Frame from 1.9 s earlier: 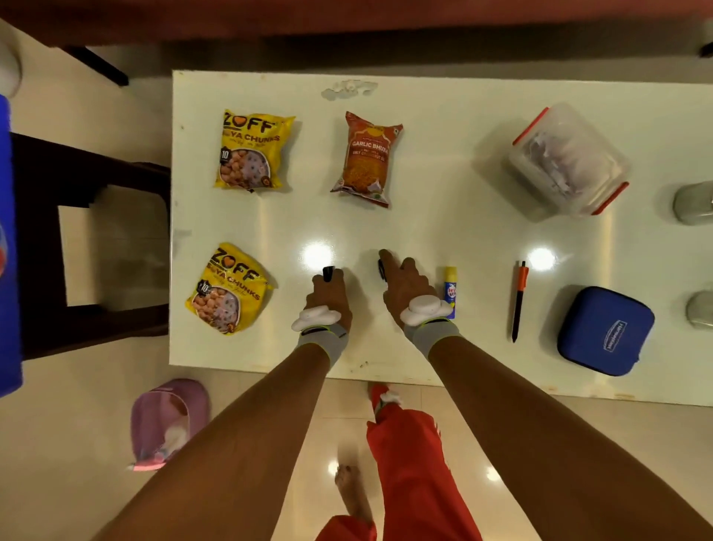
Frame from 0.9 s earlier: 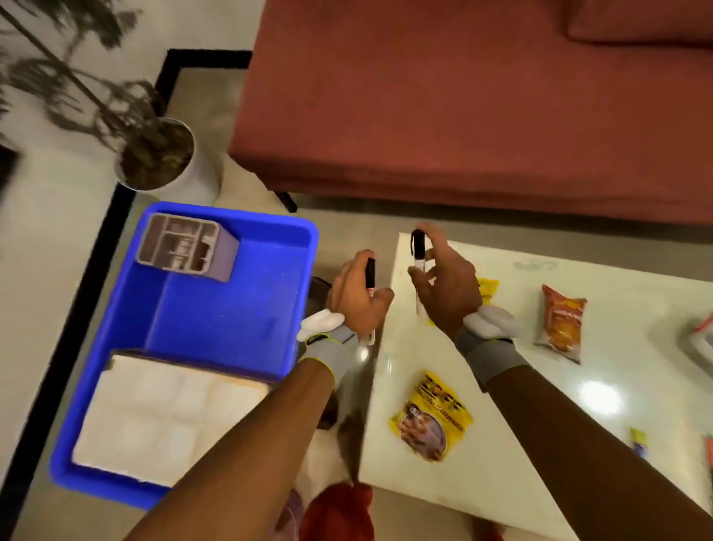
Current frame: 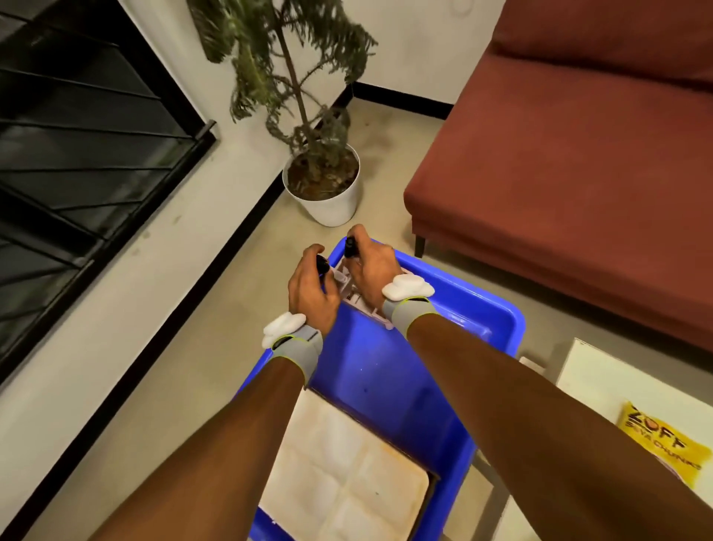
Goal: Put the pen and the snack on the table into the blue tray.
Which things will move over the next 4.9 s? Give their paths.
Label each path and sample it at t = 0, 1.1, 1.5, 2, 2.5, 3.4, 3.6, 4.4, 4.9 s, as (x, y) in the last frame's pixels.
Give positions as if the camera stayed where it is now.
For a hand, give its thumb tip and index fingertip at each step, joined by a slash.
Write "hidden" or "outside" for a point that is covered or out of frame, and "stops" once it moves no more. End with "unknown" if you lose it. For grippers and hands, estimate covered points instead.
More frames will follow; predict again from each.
white marker with black cap: (351, 248) (330, 267) stops
blue and yellow glue stick: outside outside outside outside outside (382, 281) (349, 275) (355, 296) (355, 298)
orange and black pen: outside outside outside outside outside (444, 315) (396, 288) (381, 298) (399, 285)
left hand: (328, 271)/(323, 246) outside outside outside outside (387, 294)/(378, 264) (360, 284)/(350, 259) (360, 301)/(357, 279) (382, 330)/(371, 307)
right hand: (354, 259)/(355, 246) outside outside outside outside (444, 307)/(441, 273) (397, 281)/(390, 249) (381, 305)/(380, 277) (427, 328)/(430, 298)

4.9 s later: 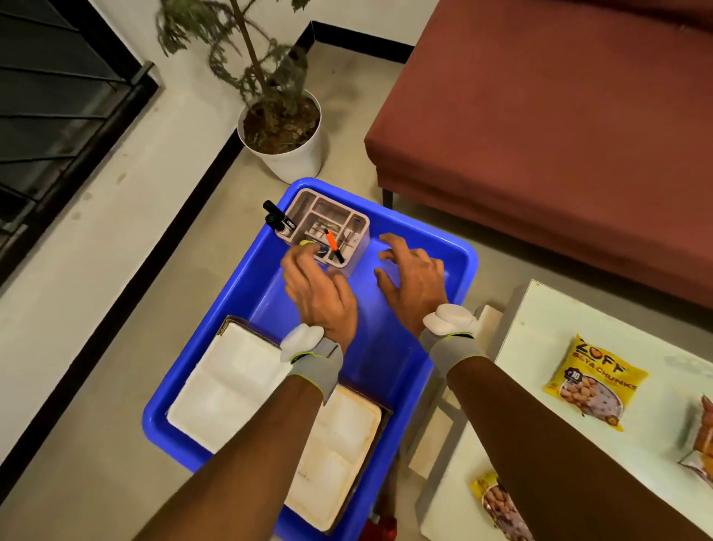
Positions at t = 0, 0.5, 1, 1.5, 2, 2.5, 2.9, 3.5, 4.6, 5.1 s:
yellow soya chunks packet: (500, 505) (500, 505) (526, 495) (539, 451) (342, 320) (288, 282) hidden hidden hidden hidden
yellow soya chunks packet: (595, 383) (595, 383) (597, 382) (597, 361) (394, 260) (311, 304) (290, 289) (281, 297) stops
orange snack packet: (702, 442) (702, 442) (702, 442) (702, 442) (702, 442) (702, 442) (702, 442) (702, 442) (712, 437) outside
left hand: (331, 272)/(318, 249) (551, 414)/(540, 380) (517, 476)/(501, 449) (554, 462)/(530, 427) (353, 325)/(338, 296) (279, 284)/(277, 271) (266, 276)/(269, 267) (351, 312)/(347, 298) outside outside
right hand: (379, 269)/(381, 238) (606, 370)/(608, 356) (608, 399)/(635, 374) (591, 346)/(600, 334) (392, 259)/(397, 247) (315, 296)/(318, 288) (287, 299)/(292, 294) (367, 315)/(376, 301) outside outside

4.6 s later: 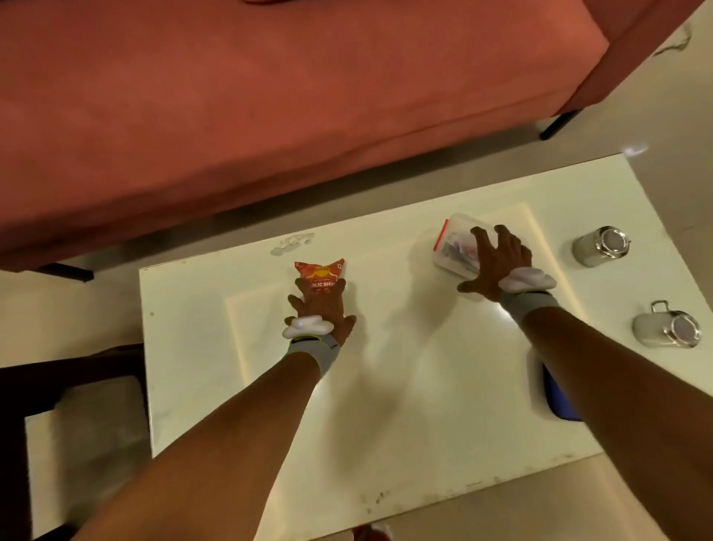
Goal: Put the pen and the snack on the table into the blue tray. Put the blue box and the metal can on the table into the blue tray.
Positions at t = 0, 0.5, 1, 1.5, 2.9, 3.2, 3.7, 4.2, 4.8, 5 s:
orange snack packet: (321, 286) (320, 296) (98, 318) outside outside stops
clear plastic box with red clips: (472, 249) (449, 262) (166, 281) outside outside stops
blue zippered box: (560, 396) (560, 396) (560, 396) (560, 396) (560, 396) (560, 396) (560, 396) (585, 377) (386, 318) (190, 362)
left hand: (354, 316)/(339, 278) (340, 312)/(331, 299) (109, 341)/(111, 323) outside outside (40, 395)/(26, 359) (511, 359)/(489, 318) (581, 387)/(546, 371) (357, 310)/(351, 307) (141, 359)/(149, 362)
right hand: (461, 285)/(478, 229) (423, 295)/(448, 244) (117, 319)/(171, 245) outside outside (57, 354)/(88, 315) (554, 354)/(573, 337) (603, 380)/(619, 378) (401, 316)/(415, 288) (228, 336)/(249, 320)

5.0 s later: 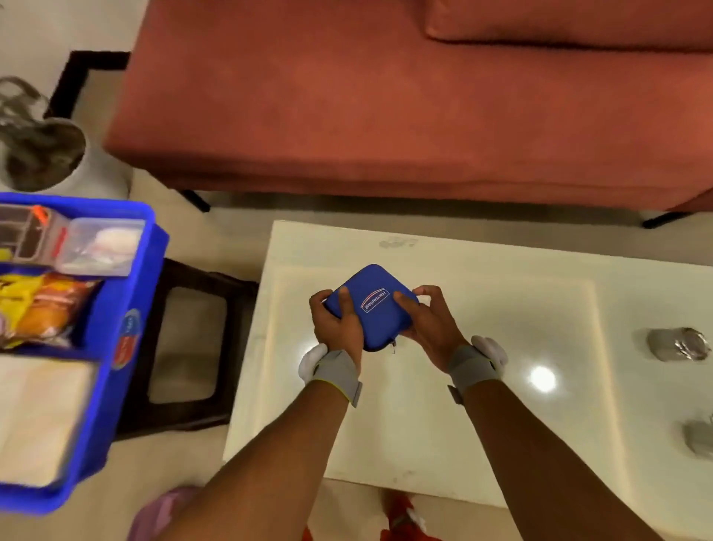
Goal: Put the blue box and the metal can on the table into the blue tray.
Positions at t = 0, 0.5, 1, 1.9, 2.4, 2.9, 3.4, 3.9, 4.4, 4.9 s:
blue zippered box: (372, 306) (175, 275) (145, 288) (136, 295) stops
steel mug: (678, 344) (678, 344) (678, 344) (678, 344) (678, 344) (678, 344) (694, 363) (648, 377) (409, 292) (78, 322)
steel mug: (701, 438) (701, 438) (701, 438) (701, 438) (701, 438) (701, 438) outside (695, 436) (467, 328) (136, 280)
left hand: (340, 289)/(336, 293) (90, 276)/(92, 270) (92, 301)/(83, 304) (152, 303)/(132, 289) (396, 313)/(391, 272) outside outside (662, 414)/(673, 386) (426, 318)/(428, 281) (87, 336)/(44, 300)
right hand: (397, 300)/(408, 296) (142, 257)/(166, 252) (103, 297)/(130, 257) (140, 284)/(147, 277) (441, 313)/(447, 289) outside outside (696, 441)/outside (460, 338)/(476, 303) (90, 310)/(110, 261)

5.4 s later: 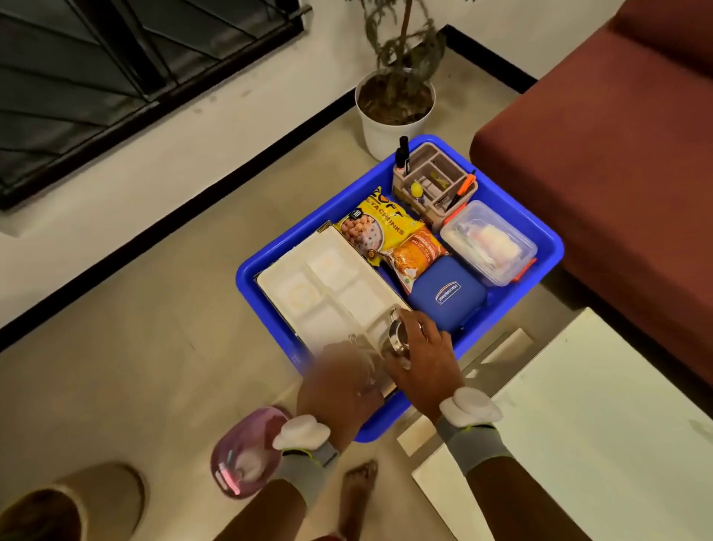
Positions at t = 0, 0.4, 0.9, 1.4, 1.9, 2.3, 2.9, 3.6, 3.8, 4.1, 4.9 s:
steel mug: (359, 359) (362, 366) (365, 375) (365, 375) hidden hidden hidden hidden hidden hidden hidden
spray bottle with pink nozzle: (245, 466) (245, 466) (245, 466) (245, 466) (245, 466) (243, 474) (210, 487) outside outside outside outside
reddish-brown rag: (274, 429) (274, 429) (274, 429) (274, 429) (274, 429) (272, 446) (252, 431) (260, 401) (257, 403) (254, 396) (261, 394)
left hand: (382, 386)/(355, 350) (378, 387)/(356, 352) (371, 400)/(351, 364) outside (222, 533)/(185, 507) (255, 476)/(224, 453) (217, 476)/(211, 461) (229, 493)/(230, 495) (231, 497)/(234, 492) (221, 498)/(222, 495) (213, 491)/(216, 488)
right hand: (385, 351)/(399, 309) (381, 355)/(403, 331) (380, 379)/(398, 338) outside/(310, 499) (259, 505)/(258, 483) (266, 457)/(269, 446) (248, 438)/(244, 432) (252, 428)/(250, 406) (250, 430)/(249, 408) (247, 424)/(245, 403) (251, 422)/(252, 398)

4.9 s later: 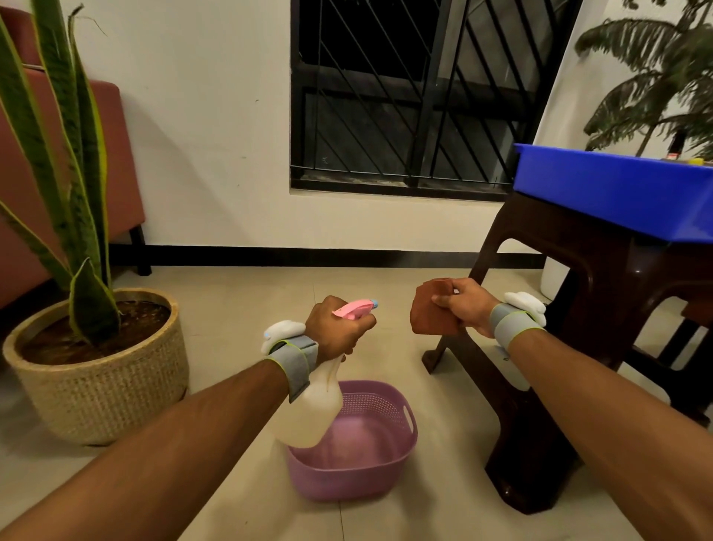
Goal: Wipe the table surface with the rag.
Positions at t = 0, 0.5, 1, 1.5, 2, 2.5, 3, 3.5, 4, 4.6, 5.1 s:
spray bottle with pink nozzle: (315, 386) (328, 403) (313, 428) (309, 403) hidden hidden hidden hidden hidden hidden hidden
reddish-brown rag: (435, 308) (399, 349) (395, 367) (564, 355) outside outside outside outside outside outside outside
left hand: (366, 316)/(360, 328) (347, 353)/(334, 360) (336, 390)/(319, 374) (526, 323)/(522, 302) outside outside outside outside outside outside outside
right hand: (433, 296)/(439, 285) (395, 337)/(395, 329) (389, 354)/(392, 341) (561, 343)/(559, 337) outside outside outside outside outside outside outside

